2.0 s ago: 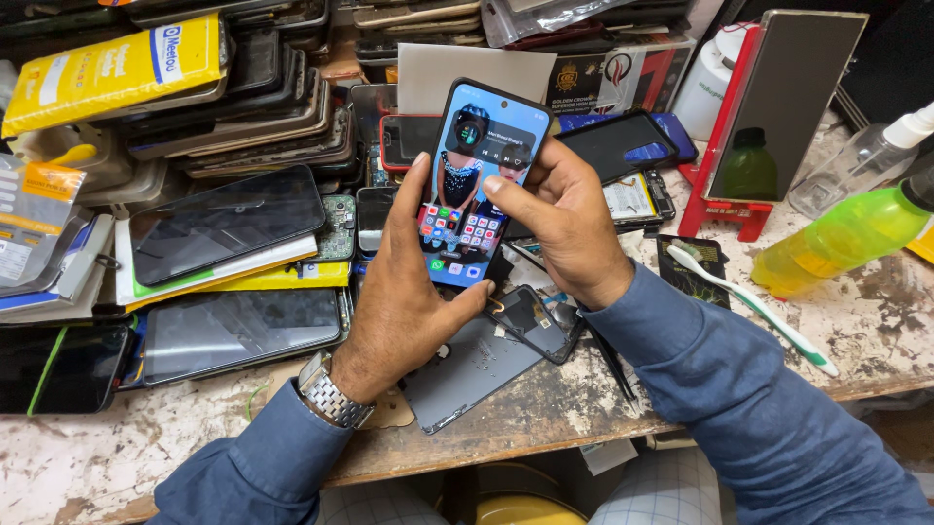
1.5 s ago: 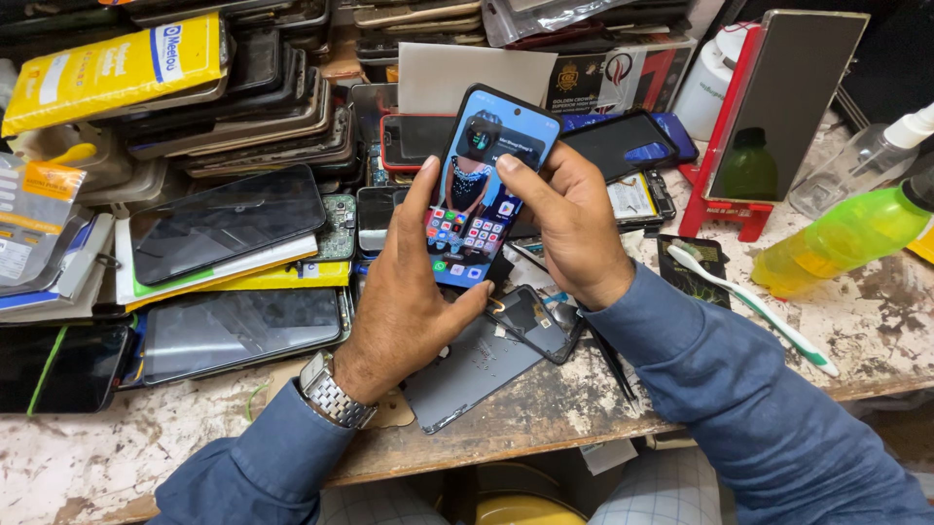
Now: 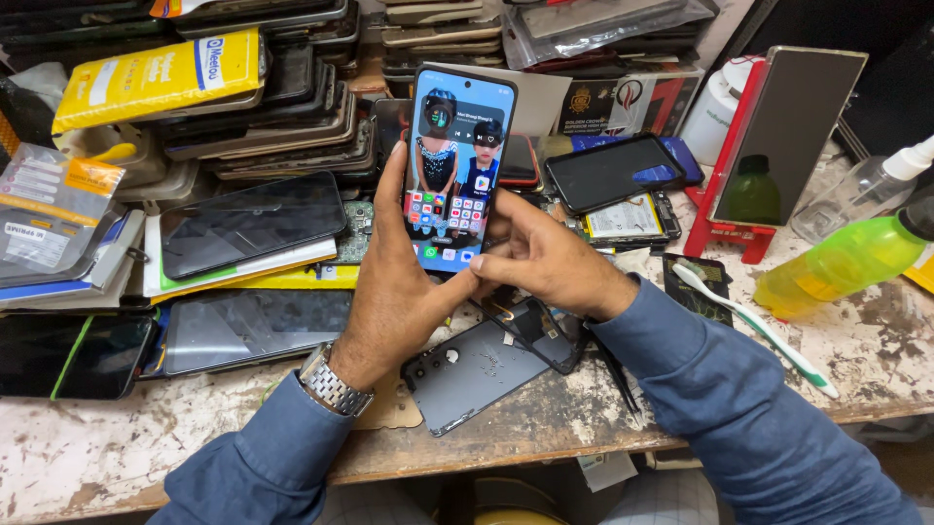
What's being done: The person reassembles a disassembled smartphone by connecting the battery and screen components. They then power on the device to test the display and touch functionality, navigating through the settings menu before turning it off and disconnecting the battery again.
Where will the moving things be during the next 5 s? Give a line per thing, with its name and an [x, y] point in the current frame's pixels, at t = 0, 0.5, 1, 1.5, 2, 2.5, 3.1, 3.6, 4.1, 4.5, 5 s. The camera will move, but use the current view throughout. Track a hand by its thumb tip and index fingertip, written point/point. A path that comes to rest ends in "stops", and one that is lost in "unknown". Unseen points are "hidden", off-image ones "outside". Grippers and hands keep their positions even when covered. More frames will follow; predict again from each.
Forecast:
smartphone with exposed battery: [457, 171] [463, 168] [466, 161] [458, 160] [421, 184] [401, 204] [392, 203] stops
left hand: [481, 268]/[393, 144] [487, 280]/[403, 142] [470, 270]/[406, 137] [482, 253]/[394, 138] [421, 220]/[411, 161] [336, 190]/[435, 166] [322, 191]/[421, 163] [322, 186]/[422, 158] [330, 186]/[425, 164] [330, 185]/[422, 161] [323, 183]/[419, 163]
right hand: [476, 264]/[458, 204] [481, 269]/[463, 182] [482, 264]/[472, 180] [475, 269]/[466, 183] [436, 323]/[432, 225] [445, 300]/[434, 248] [464, 289]/[460, 263] [462, 288]/[449, 266] [462, 281]/[451, 259] [461, 278]/[455, 262] [459, 284]/[456, 254]

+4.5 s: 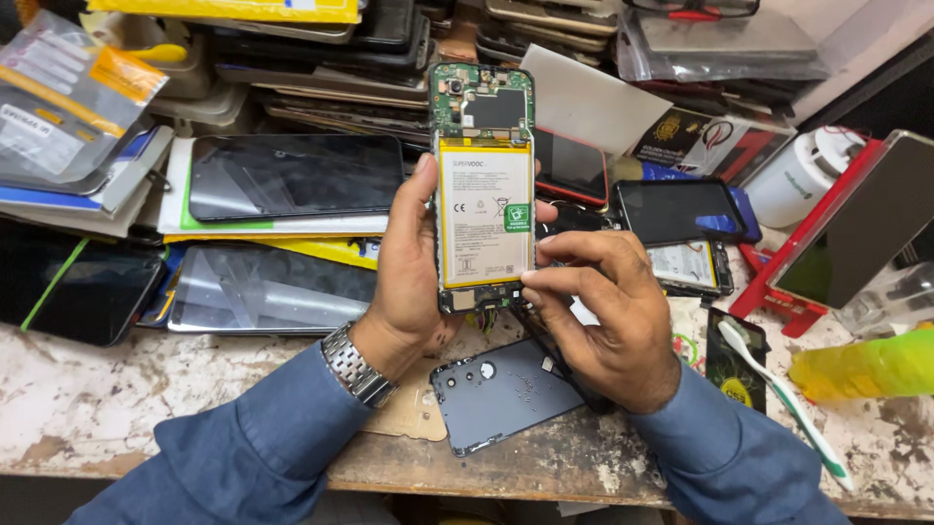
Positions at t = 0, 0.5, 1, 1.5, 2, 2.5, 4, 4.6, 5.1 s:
smartphone with exposed battery: [485, 188] [478, 191] [473, 181] [464, 226] [462, 392] [471, 262] [487, 162] [492, 170] [490, 174]
left hand: [422, 155]/[523, 153] [413, 151]/[520, 155] [408, 147]/[520, 151] [404, 200]/[503, 206] [415, 364]/[488, 356] [419, 231]/[502, 234] [425, 119]/[528, 125] [522, 195]/[540, 152] [521, 188]/[540, 147]
right hand: [531, 290]/[535, 274] [530, 298]/[540, 266] [526, 303]/[539, 270] [525, 326]/[535, 309] [510, 456]/[521, 447] [524, 340]/[533, 328] [592, 232]/[583, 215] [590, 229]/[580, 213] [585, 232]/[573, 215]

